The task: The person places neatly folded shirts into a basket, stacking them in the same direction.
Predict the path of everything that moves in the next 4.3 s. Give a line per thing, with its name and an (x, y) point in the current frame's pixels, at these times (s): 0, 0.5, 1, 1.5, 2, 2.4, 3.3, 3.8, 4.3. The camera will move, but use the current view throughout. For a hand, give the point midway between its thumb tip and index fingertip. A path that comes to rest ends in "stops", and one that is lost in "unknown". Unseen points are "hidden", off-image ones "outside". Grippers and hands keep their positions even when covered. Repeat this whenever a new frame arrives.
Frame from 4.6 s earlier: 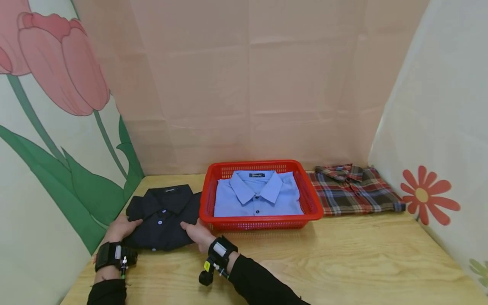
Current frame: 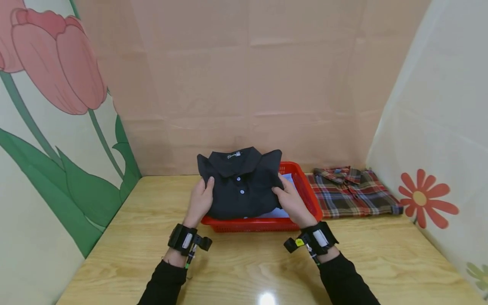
folded black shirt: (240, 185) (251, 189) (254, 191) stops
left hand: (227, 176) (240, 183) (243, 189) (241, 191) (233, 185) (244, 189) (258, 207) (260, 206) (275, 203)
right hand: (282, 177) (290, 180) (295, 183) (300, 187) (303, 195) (296, 199) (295, 215) (297, 217) (305, 192)

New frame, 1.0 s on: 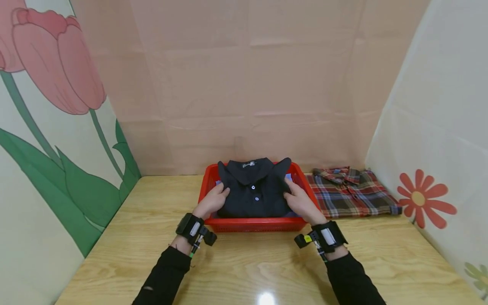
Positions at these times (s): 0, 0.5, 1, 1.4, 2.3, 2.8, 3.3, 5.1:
left hand: (243, 189) (240, 191) (232, 185) (244, 189) (258, 207) (260, 206) (275, 203) (338, 220)
right hand: (294, 183) (300, 187) (302, 195) (295, 199) (295, 215) (296, 217) (304, 192) unknown

